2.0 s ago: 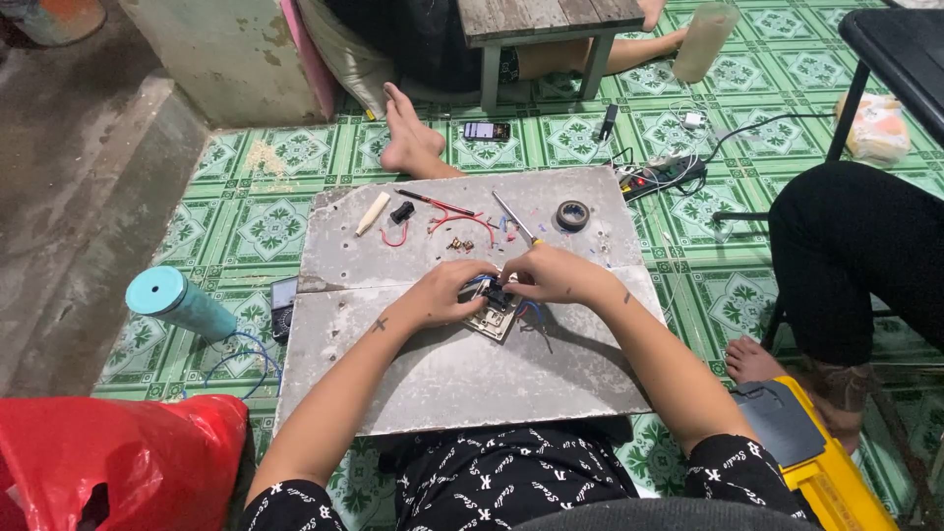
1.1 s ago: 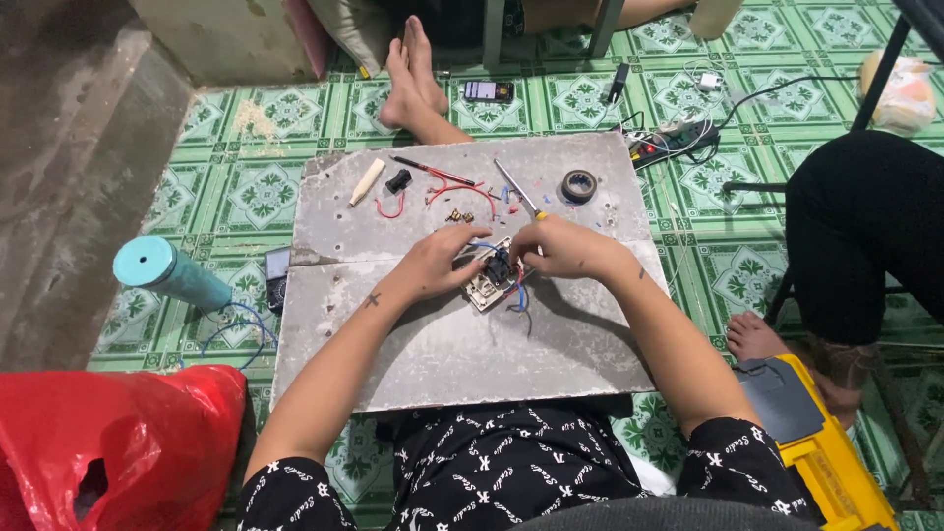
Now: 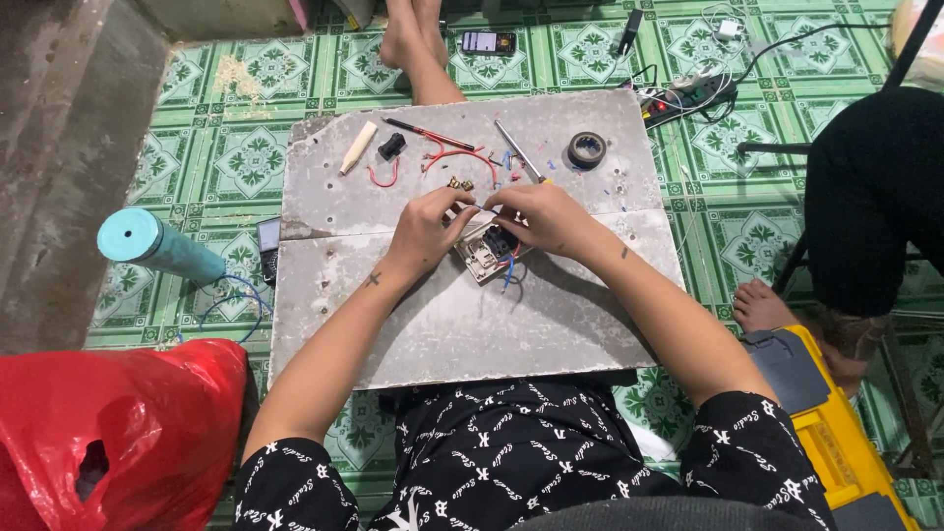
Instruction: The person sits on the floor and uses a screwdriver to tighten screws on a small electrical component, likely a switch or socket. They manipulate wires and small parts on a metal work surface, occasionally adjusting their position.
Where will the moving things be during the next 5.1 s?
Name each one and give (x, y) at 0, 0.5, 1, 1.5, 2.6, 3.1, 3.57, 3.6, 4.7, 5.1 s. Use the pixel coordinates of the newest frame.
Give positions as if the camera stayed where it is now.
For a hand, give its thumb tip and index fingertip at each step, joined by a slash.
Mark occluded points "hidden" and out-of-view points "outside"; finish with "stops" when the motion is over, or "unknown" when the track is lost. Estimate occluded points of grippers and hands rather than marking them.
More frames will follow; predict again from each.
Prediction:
white electrical socket with wires: (485, 249) (489, 253) (495, 255) (517, 254) (507, 243) stops
left hand: (474, 207)/(474, 202) (481, 212)/(482, 209) (494, 233)/(488, 230) (494, 233)/(488, 230) (488, 228)/(492, 215) (494, 244)/(498, 233) (504, 248)/(502, 240) (504, 246)/(503, 240) (505, 241)/(510, 229) (505, 243)/(512, 229)
right hand: (497, 220)/(490, 207) (494, 222)/(482, 207) (501, 222)/(492, 218) (501, 220)/(495, 219) (540, 245)/(519, 247) (524, 239)/(512, 235) (519, 233)/(512, 229) (519, 234)/(512, 229) (530, 231)/(516, 222) (536, 230)/(524, 223)

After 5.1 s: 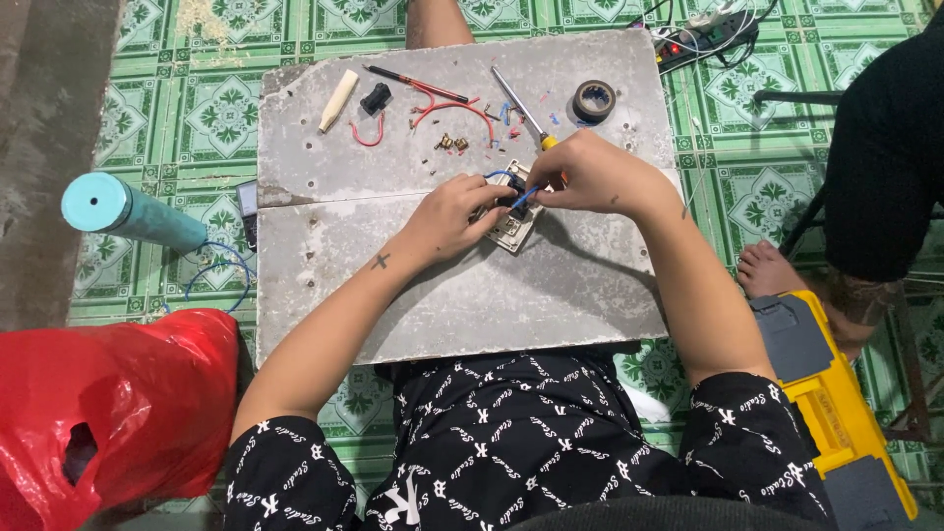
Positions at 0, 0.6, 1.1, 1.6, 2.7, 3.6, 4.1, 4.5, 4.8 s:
left hand: (504, 210)/(511, 194) (510, 203)/(517, 205) (508, 206)/(516, 212) (510, 211)/(512, 219) (511, 209)/(507, 214) (510, 225)/(516, 194) stops

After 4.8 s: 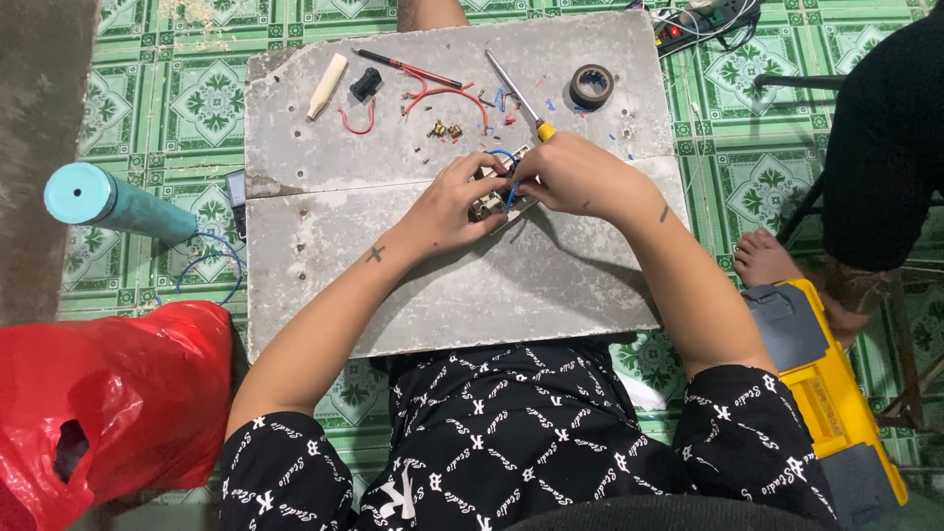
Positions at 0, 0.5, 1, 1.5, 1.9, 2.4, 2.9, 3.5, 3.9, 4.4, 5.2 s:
right hand: (524, 188)/(519, 191) (523, 187)/(518, 187) (530, 192)/(522, 191) (521, 191)/(515, 186) (525, 193)/(518, 190) (524, 193)/(515, 190) (524, 191)/(512, 188) (521, 196)/(508, 189) (519, 198)/(510, 191) (533, 189)/(514, 181) (542, 154)/(539, 126)

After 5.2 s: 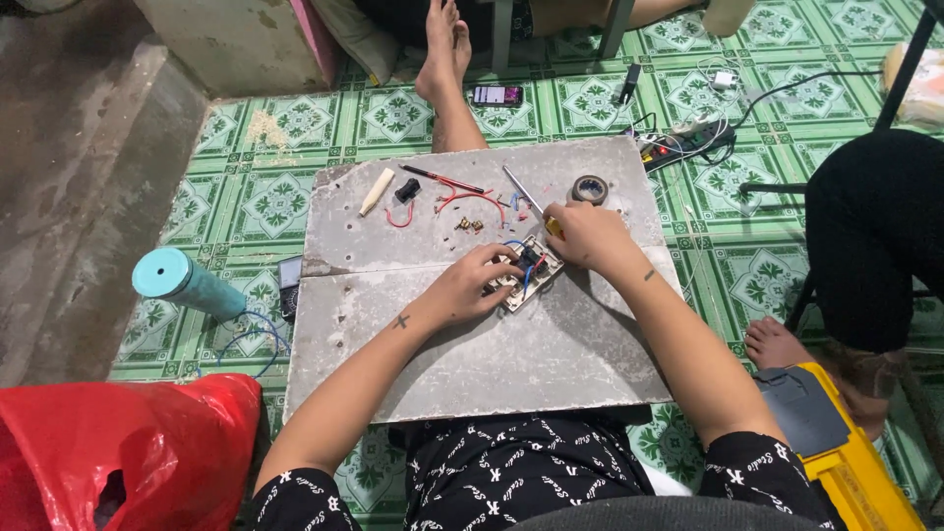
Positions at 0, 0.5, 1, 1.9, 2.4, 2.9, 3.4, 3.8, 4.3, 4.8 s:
yellow and red screwdriver: (544, 217) (554, 210) (557, 202) (495, 230) (538, 205) (502, 241) (483, 242) (482, 230) stops
left hand: (511, 288)/(523, 274) (509, 280)/(515, 279) (504, 275)/(517, 264) (464, 225)/(480, 224) (395, 203)/(413, 210) (448, 226)/(457, 211) (459, 233)/(446, 185) (461, 228)/(443, 184) (458, 225)/(440, 182) (465, 227)/(467, 198)
right hand: (550, 242)/(547, 220) (564, 227)/(559, 205) (566, 221)/(561, 199) (526, 241)/(500, 225) (548, 212)/(528, 193) (510, 247)/(497, 234) (504, 257)/(491, 244) (509, 245)/(499, 230) stops

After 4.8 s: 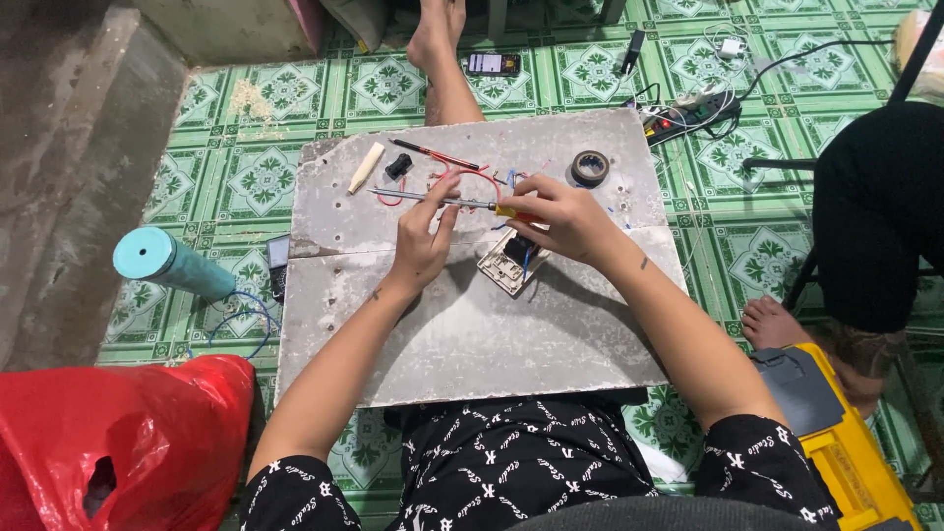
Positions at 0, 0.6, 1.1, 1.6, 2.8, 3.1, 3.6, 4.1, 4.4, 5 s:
yellow and red screwdriver: (484, 205) (482, 212) (483, 218) (483, 222) (497, 185) (497, 186) (496, 191) (515, 180) (577, 244) (602, 320)
left hand: (459, 205)/(460, 174) (463, 206)/(472, 205) (469, 213)/(476, 211) (482, 221)/(490, 217) (511, 276)/(516, 226) (508, 277)/(512, 217) (511, 273)/(512, 221) (510, 271)/(512, 227) (526, 272)/(521, 222) (509, 263)/(524, 221)
right hand: (508, 219)/(499, 203) (506, 222)/(495, 210) (502, 229)/(494, 212) (499, 233)/(489, 216) (513, 208)/(505, 184) (514, 208)/(506, 184) (512, 212)/(504, 186) (531, 202)/(532, 182) (587, 271)/(591, 246) (622, 341)/(613, 314)

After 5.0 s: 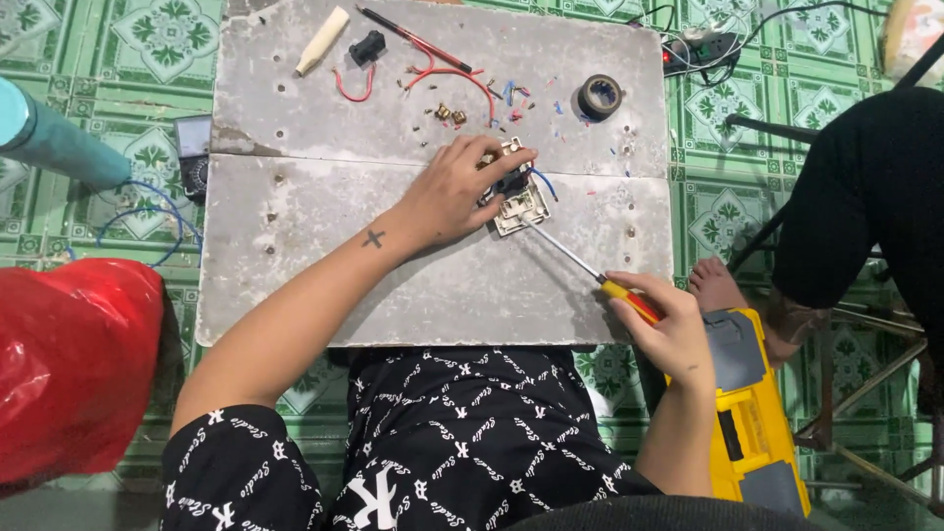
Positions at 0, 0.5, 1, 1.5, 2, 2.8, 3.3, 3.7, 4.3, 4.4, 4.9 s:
white electrical socket with wires: (512, 189) (509, 190) (511, 188) (513, 188) outside stops
yellow and red screwdriver: (596, 276) (595, 264) (610, 258) (603, 243) (597, 246) (599, 227) (599, 160) (600, 107) (603, 44) (603, 36) (600, 3)
gray worn work board: (440, 170) (440, 170) (440, 170) (440, 170) (440, 170) (449, 147) (449, 91) (461, 54) (462, 31) (462, 25) (466, 16)
left hand: (500, 198)/(531, 151) (501, 198)/(534, 156) (500, 199)/(533, 155) (505, 197)/(536, 156) (455, 214)/(475, 166) (230, 222)/(239, 224) (230, 170)/(245, 179) (250, 82)/(257, 100) (270, 5)/(271, 37) outside/(271, 24) outside
right hand: (612, 301)/(609, 271) (606, 290)/(605, 260) (621, 283)/(626, 257) (610, 270)/(610, 250) (615, 293)/(626, 263) (621, 264)/(635, 247) (628, 196)/(633, 181) (626, 146)/(631, 133) (636, 72)/(632, 67) (635, 65)/(633, 59) (629, 31)/(629, 24)

